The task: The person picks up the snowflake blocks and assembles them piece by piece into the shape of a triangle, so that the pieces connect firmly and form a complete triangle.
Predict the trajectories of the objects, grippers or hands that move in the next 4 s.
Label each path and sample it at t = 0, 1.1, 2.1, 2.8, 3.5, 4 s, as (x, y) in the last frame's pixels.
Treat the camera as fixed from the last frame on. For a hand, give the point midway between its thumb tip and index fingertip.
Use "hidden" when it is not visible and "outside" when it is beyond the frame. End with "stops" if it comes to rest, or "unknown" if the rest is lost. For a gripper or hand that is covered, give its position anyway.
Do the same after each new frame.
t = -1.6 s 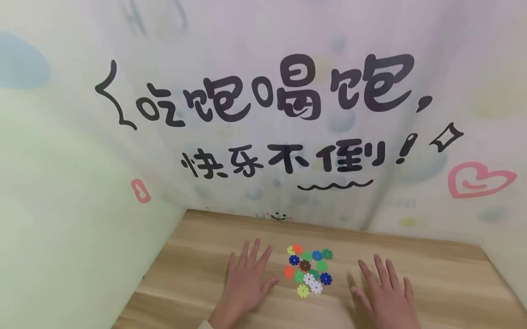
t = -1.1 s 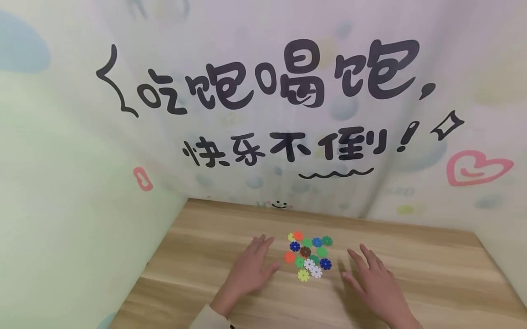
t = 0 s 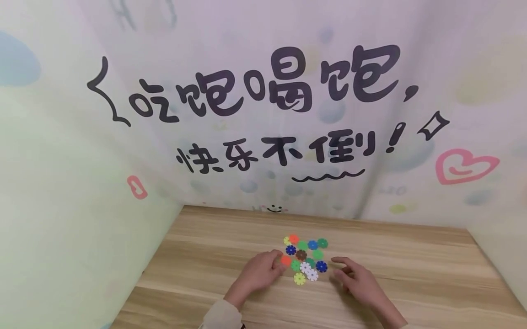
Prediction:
right hand: (332, 264) (326, 263) (317, 266) (323, 264) stops

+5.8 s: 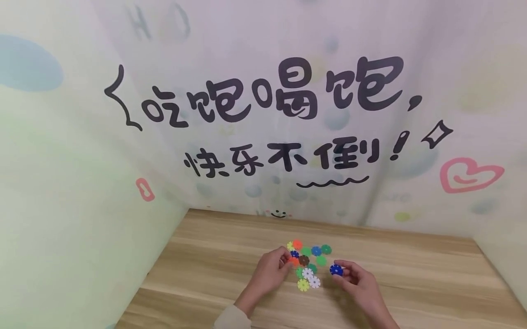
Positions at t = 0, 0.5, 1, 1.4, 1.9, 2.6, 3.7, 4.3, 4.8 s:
orange snowflake block: (295, 261) (296, 259) (298, 260) (303, 260) (307, 262) (311, 264) (312, 267) (314, 271) (311, 273)
dark blue snowflake block: (336, 270) (336, 268) (334, 269) (333, 268) (329, 268) (325, 268) (323, 269) (325, 272) (321, 275)
left hand: (292, 261) (293, 259) (297, 258) (303, 259) (306, 261) (309, 264) (310, 267) (313, 273) (310, 276)
right hand: (333, 268) (332, 266) (329, 266) (328, 266) (326, 265) (322, 265) (320, 266) (321, 269) (317, 271)

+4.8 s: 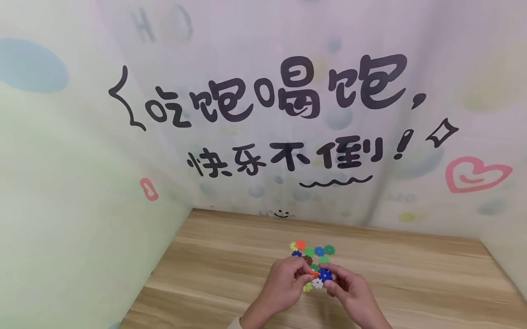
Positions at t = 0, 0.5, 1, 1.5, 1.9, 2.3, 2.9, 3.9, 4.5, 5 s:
orange snowflake block: (314, 273) (312, 274) (309, 270) (305, 267) (301, 265) (301, 265) (305, 267) (300, 267) (296, 270) (295, 274)
dark blue snowflake block: (324, 275) (323, 275) (319, 271) (315, 268) (312, 268) (311, 267) (315, 268) (309, 270) (306, 273) (304, 277)
left hand: (312, 276) (310, 276) (308, 271) (305, 267) (302, 267) (300, 266) (305, 267) (300, 268) (296, 269) (295, 273)
right hand: (320, 271) (317, 272) (313, 269) (321, 260) (318, 261) (315, 263) (313, 268) (309, 270) (310, 274) (313, 274)

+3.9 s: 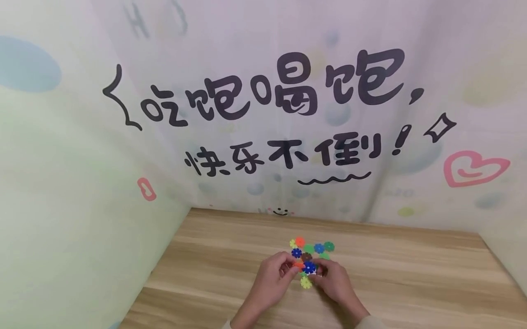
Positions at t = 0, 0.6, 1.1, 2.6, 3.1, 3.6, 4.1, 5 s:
orange snowflake block: (299, 265) (295, 268) (295, 272) (298, 273) (301, 274) (302, 273) (300, 277) (300, 280)
dark blue snowflake block: (309, 268) (305, 271) (304, 275) (307, 276) (310, 276) (312, 276) (310, 278) (308, 284)
white snowflake block: hidden (315, 271) (315, 273) (323, 278) (323, 278) (323, 280) (320, 280) (315, 284)
left hand: (299, 265) (296, 267) (295, 271) (299, 271) (300, 271) (303, 273) (301, 276) (299, 279)
right hand: (308, 268) (309, 271) (313, 271) (323, 273) (322, 274) (322, 275) (319, 275) (315, 280)

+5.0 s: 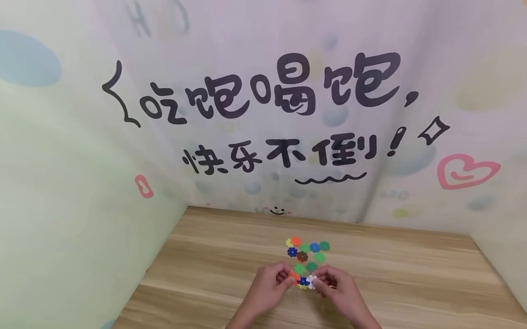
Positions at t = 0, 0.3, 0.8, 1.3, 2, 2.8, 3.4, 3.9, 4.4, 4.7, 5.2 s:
orange snowflake block: (296, 278) (293, 276) (290, 273) (286, 272) stops
dark blue snowflake block: (304, 281) (301, 279) (298, 277) (295, 274) stops
white snowflake block: (311, 281) (311, 279) (307, 277) (304, 274) stops
left hand: (295, 277) (293, 276) (290, 273) (286, 270) stops
right hand: (311, 277) (318, 272) (326, 265) (323, 269) (316, 275) (315, 279) (319, 281) (321, 279) (321, 278) (321, 276) (321, 273)

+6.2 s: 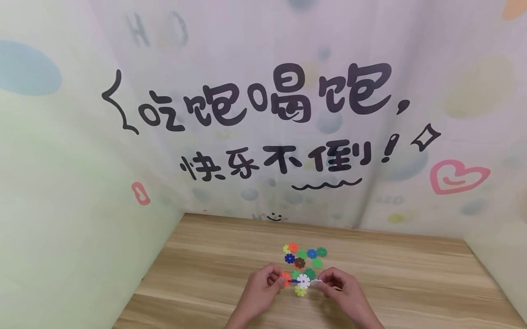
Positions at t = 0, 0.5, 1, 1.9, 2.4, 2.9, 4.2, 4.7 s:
orange snowflake block: (286, 280) (287, 279) (287, 278) (285, 277) (272, 273) (267, 271) stops
dark blue snowflake block: (295, 281) (296, 281) (296, 280) (293, 278) (280, 273) (275, 271) stops
white snowflake block: (303, 281) (304, 282) (304, 280) (302, 280) (289, 273) (283, 272) stops
white snowflake block: (315, 281) (316, 282) (314, 281) (311, 281) (299, 274) (292, 273) stops
left hand: (286, 276) (286, 276) (286, 275) (285, 276) (273, 271) (268, 267) stops
right hand: (315, 280) (315, 282) (316, 280) (311, 281) (311, 277) (303, 281) (296, 291) (298, 291)

